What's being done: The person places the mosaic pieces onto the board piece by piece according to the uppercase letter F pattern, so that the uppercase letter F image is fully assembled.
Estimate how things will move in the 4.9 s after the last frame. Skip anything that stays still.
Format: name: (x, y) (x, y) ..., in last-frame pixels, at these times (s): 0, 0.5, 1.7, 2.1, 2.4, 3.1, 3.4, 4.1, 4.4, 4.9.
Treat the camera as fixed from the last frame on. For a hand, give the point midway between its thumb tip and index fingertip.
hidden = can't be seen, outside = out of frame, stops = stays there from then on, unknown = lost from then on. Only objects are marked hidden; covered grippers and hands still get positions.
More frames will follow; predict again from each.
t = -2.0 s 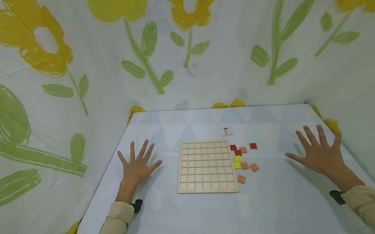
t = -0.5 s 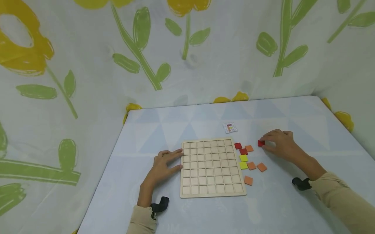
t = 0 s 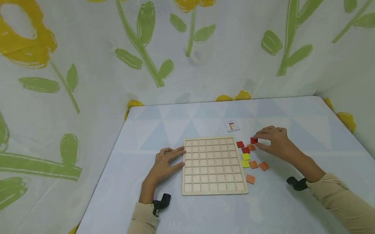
red square tile: (254, 140) (236, 139) (206, 146) (203, 147) stops
right hand: (255, 143) (237, 142) (206, 147) (202, 148) (201, 149) (203, 148) (212, 146) (236, 143) (242, 143) (242, 145)

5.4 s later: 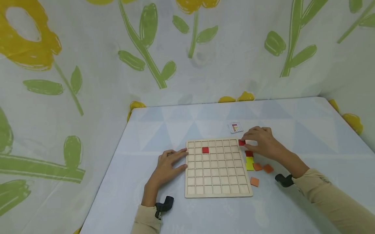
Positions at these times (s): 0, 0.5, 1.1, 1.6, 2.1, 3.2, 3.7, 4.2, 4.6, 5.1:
red square tile: (241, 142) (231, 143) (220, 145) (214, 148) stops
right hand: (243, 145) (233, 146) (221, 147) (214, 149) (213, 150) (223, 150) (238, 149) (248, 153) stops

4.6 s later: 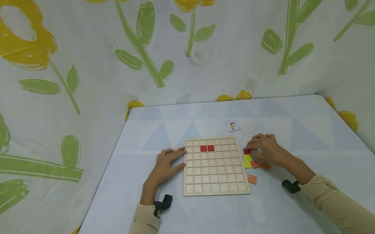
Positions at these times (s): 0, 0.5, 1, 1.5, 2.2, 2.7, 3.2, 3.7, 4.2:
red square tile: (247, 151) (247, 149) (241, 145) (232, 144) (222, 143) (218, 145) stops
right hand: (248, 154) (249, 151) (243, 147) (234, 145) (223, 145) (218, 147) (217, 148) (219, 148) (228, 146)

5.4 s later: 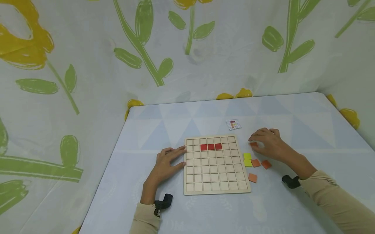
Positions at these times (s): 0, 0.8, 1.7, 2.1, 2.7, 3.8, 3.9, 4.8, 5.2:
orange square tile: (254, 145) (254, 145) (247, 143) (240, 145) (230, 146) (211, 151) (210, 151) (204, 153) (203, 154)
right hand: (251, 146) (254, 147) (247, 147) (240, 148) (229, 149) (210, 154) (208, 154) (203, 156) (204, 156)

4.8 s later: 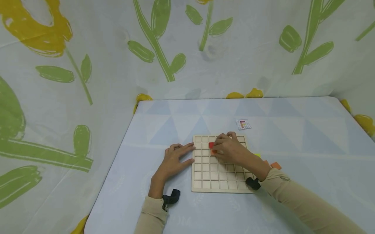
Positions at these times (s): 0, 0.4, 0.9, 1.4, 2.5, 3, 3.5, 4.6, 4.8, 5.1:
orange square tile: hidden hidden hidden hidden (266, 163) (266, 163) (259, 158) (232, 156) (228, 157) (222, 157)
right hand: (213, 155) (213, 155) (220, 153) (239, 153) (265, 165) (267, 166) (259, 161) (231, 159) (227, 159) (220, 160)

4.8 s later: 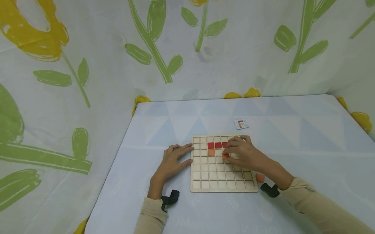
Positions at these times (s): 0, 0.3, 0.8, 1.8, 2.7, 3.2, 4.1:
orange square tile: (226, 156) (219, 156) (214, 158) stops
right hand: (224, 159) (217, 159) (211, 161) (211, 163) (237, 159) (261, 162) (274, 169)

